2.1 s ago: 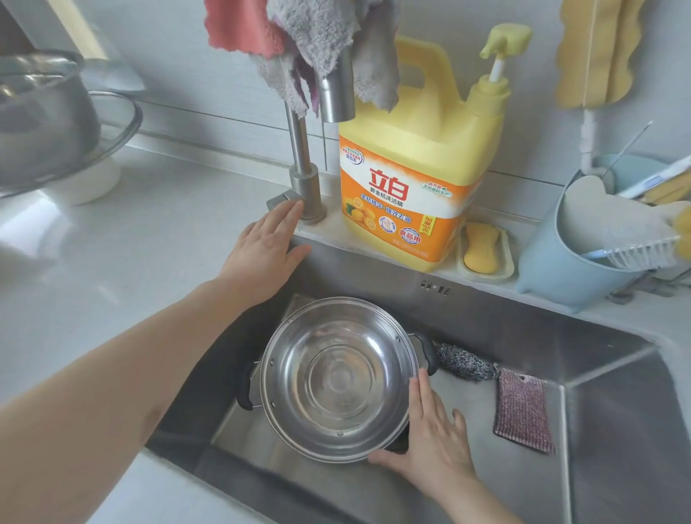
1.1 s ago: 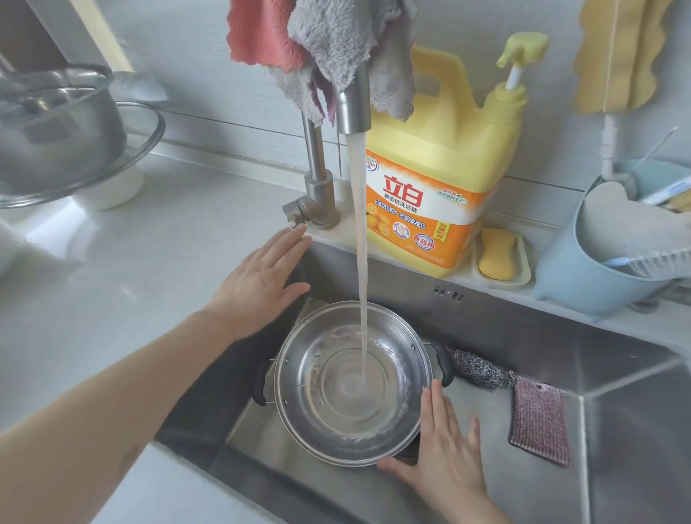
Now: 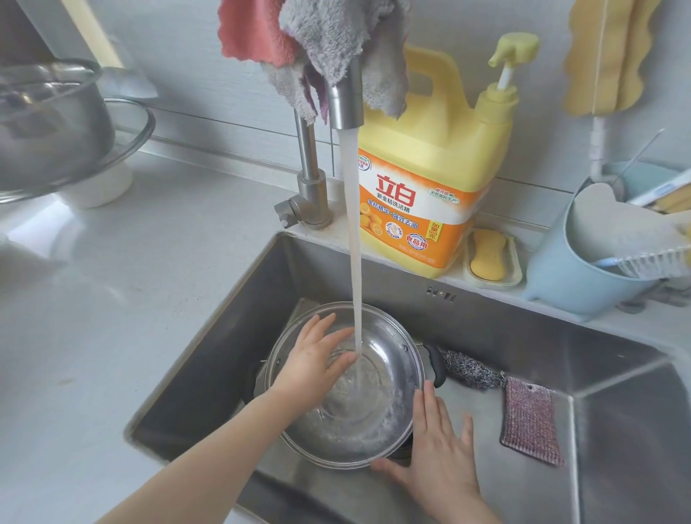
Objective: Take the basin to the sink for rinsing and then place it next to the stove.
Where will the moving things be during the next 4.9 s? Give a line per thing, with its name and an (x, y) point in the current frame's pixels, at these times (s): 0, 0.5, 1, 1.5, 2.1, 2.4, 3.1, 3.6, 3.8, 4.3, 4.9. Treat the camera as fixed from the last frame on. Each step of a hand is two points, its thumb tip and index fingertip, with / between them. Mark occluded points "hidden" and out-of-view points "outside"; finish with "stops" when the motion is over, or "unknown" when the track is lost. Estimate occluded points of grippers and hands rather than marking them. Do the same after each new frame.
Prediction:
steel basin with two black handles: (345, 386) (344, 385) (345, 385) (349, 387) (361, 417) (352, 406) (395, 393) (400, 417) (373, 403) (369, 371) (360, 330)
left hand: (355, 351)/(355, 326) (286, 407)/(281, 330) (275, 424)/(282, 331) (282, 432)/(288, 332) (281, 437)/(311, 342) (270, 421)/(316, 321) (307, 436)/(310, 325) (298, 455)/(328, 336) (281, 429)/(320, 314) (273, 391)/(290, 319) (270, 362)/(273, 298)
right hand: (368, 458)/(424, 422) (378, 455)/(425, 384) (406, 432)/(424, 334) (413, 432)/(421, 330) (430, 489)/(434, 369) (411, 495)/(431, 373) (478, 462)/(491, 337) (495, 499)/(512, 347) (448, 490)/(490, 347) (461, 462)/(490, 319) (462, 388)/(500, 264)

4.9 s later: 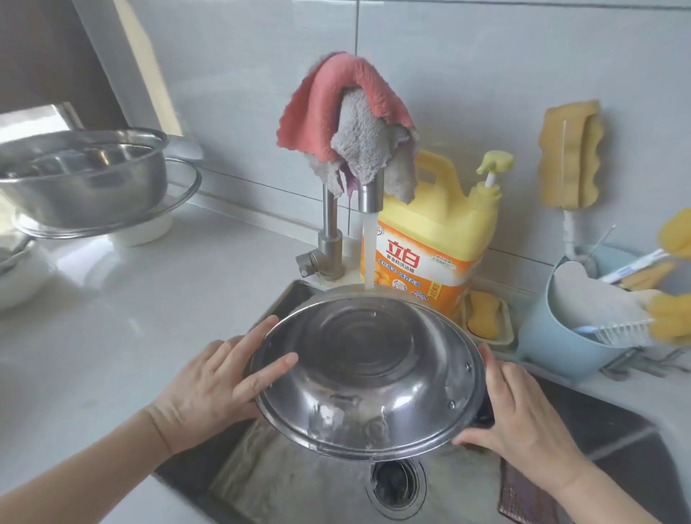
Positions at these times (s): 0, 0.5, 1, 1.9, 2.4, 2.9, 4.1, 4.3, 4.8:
steel basin with two black handles: (367, 374) (380, 363) (414, 363) (345, 353) (343, 357) (347, 358) (359, 450) (353, 457) (348, 458)
left hand: (284, 398)/(294, 338) (291, 387)/(303, 323) (300, 381)/(334, 318) (257, 383)/(246, 306) (254, 388)/(243, 302) (258, 392)/(245, 295) (284, 469)/(301, 361) (277, 471)/(303, 367) (269, 458)/(302, 386)
right hand: (457, 438)/(491, 324) (470, 424)/(507, 313) (502, 418)/(551, 313) (432, 415)/(464, 305) (441, 430)/(466, 304) (449, 428)/(473, 301) (428, 514)/(450, 392) (420, 521)/(439, 403) (410, 521)/(424, 405)

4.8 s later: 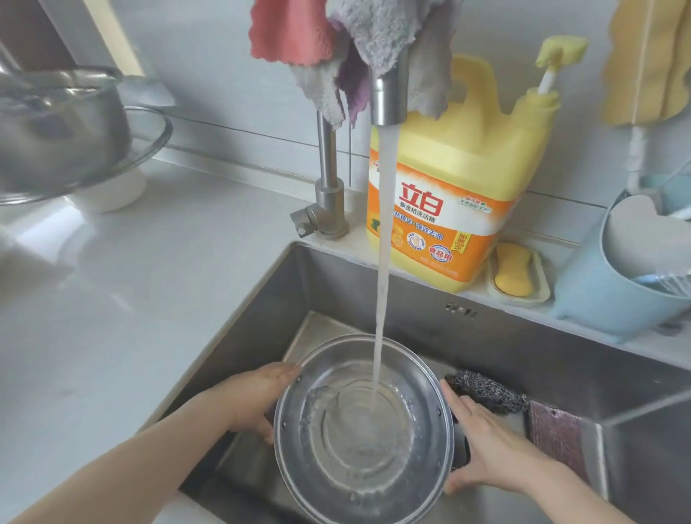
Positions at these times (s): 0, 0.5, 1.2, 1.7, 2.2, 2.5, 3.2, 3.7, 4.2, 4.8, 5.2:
steel basin with two black handles: (364, 431) (362, 419) (359, 424) (359, 430) (360, 431) (366, 440) (375, 439) (389, 443) (384, 433) (448, 326) (621, 164)
left hand: (277, 435)/(308, 357) (323, 309)/(305, 249) (357, 259)/(329, 205) (270, 448)/(294, 347) (276, 456)/(303, 351) (280, 466)/(306, 351) (291, 469)/(308, 346) (285, 478)/(313, 334) (264, 447)/(319, 298) (307, 403)/(263, 223) unknown
right hand: (436, 496)/(444, 371) (435, 481)/(440, 364) (430, 485)/(435, 366) (429, 489)/(442, 367) (429, 499)/(441, 370) (436, 514)/(448, 376) (446, 516)/(468, 378) outside/(485, 361) outside/(487, 363) (564, 450)/(661, 252) unknown

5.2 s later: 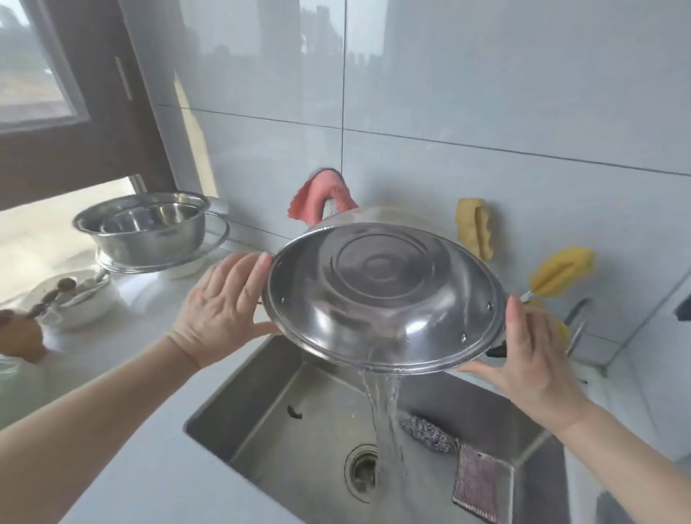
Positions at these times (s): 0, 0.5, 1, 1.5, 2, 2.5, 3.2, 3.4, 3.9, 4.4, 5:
steel basin with two black handles: (383, 294) (427, 157) (477, 28) (440, 122) (390, 243) (345, 284) outside hidden hidden hidden hidden
left hand: (294, 318)/(266, 244) (299, 196)/(243, 85) (309, 107)/outside (300, 192)/(238, 24) (267, 317)/(241, 160) (222, 356)/(189, 180) unknown
right hand: (454, 364)/(513, 279) (514, 253)/(649, 125) (570, 167)/outside (555, 243)/(679, 25) (514, 330)/(551, 139) (483, 369)/(494, 166) outside unknown

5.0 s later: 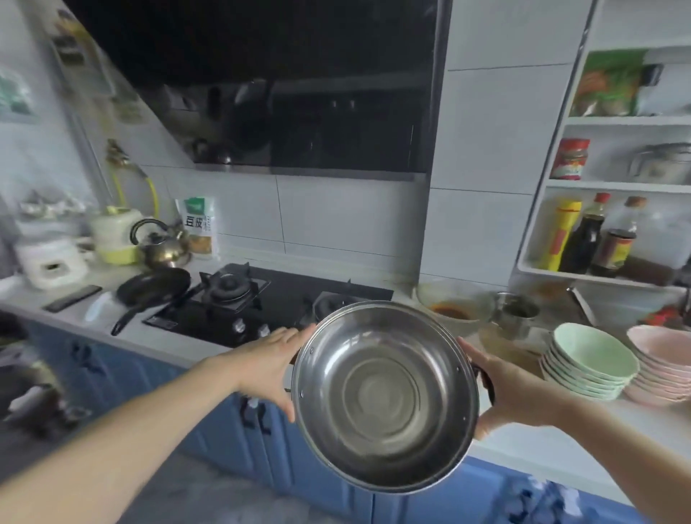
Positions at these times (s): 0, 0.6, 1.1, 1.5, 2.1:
steel basin with two black handles: (385, 397) (406, 369) (423, 364) (418, 361) (418, 359)
left hand: (301, 423)/(317, 317) (346, 380)/(358, 315) (369, 373)/(378, 324) (365, 368)/(374, 322) (365, 367)/(369, 327)
right hand: (468, 438)/(449, 332) (467, 401)/(456, 333) (477, 387)/(469, 344) (468, 382)/(465, 340) (465, 377)/(468, 343)

